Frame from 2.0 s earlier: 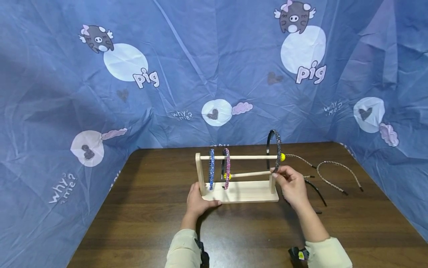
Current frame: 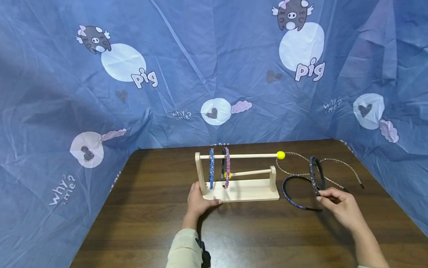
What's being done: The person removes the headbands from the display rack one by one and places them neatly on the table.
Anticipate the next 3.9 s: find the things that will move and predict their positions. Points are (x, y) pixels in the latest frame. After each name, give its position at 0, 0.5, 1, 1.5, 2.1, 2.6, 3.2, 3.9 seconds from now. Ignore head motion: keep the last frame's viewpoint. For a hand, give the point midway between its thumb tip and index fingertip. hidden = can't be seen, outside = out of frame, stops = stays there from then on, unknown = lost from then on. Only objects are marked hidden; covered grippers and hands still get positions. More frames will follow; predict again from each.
black beaded headband: (312, 166) (314, 179) (321, 191) (324, 190) (329, 186) (323, 180) (321, 177) (321, 177)
thin gold beaded headband: (319, 162) (319, 162) (319, 162) (319, 162) (318, 159) (316, 154) stops
right hand: (311, 194) (322, 202) (331, 208) (337, 206) (338, 200) (330, 196) (329, 192) (321, 186)

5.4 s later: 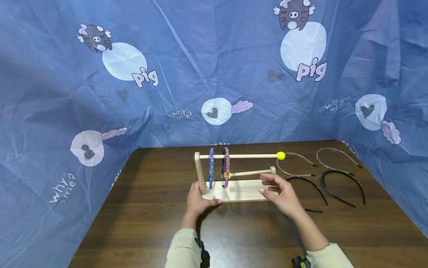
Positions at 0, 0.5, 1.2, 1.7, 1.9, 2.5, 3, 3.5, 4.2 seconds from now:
pink beaded headband: (227, 159) (227, 159) (228, 159) (230, 157) (233, 154) (247, 145) (268, 140) (292, 137) (309, 146)
right hand: (257, 181) (237, 180) (224, 179) (226, 176) (228, 173) (240, 166) (258, 163) (277, 161) (292, 170)

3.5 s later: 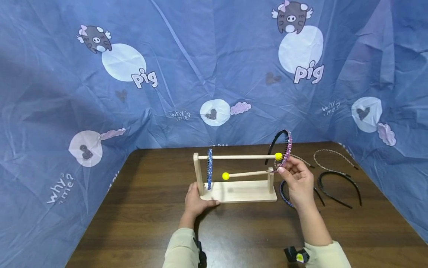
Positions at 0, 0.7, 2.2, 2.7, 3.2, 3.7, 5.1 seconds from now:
pink beaded headband: (290, 138) (307, 147) (232, 212) (223, 217) stops
right hand: (276, 162) (290, 170) (248, 230) (241, 232) (239, 231) (228, 207) (208, 176)

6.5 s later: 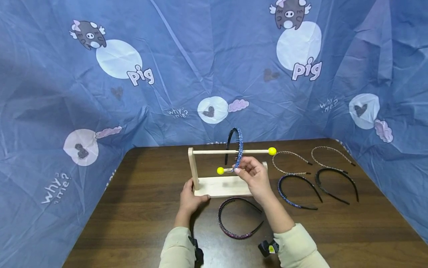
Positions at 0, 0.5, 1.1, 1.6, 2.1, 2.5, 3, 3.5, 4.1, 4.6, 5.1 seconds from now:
bright blue beaded headband: (241, 137) (257, 135) (278, 131) (293, 130) (305, 135) (299, 155) (285, 185) (276, 195) (269, 208) stops
dark blue beaded headband: (278, 185) (278, 185) (278, 185) (278, 185) (278, 185) (278, 185) (278, 185) (278, 185) (281, 183) (286, 179) (285, 177)
right hand: (234, 165) (246, 162) (264, 159) (276, 158) (288, 163) (290, 182) (287, 209) (284, 218) (282, 226) stops

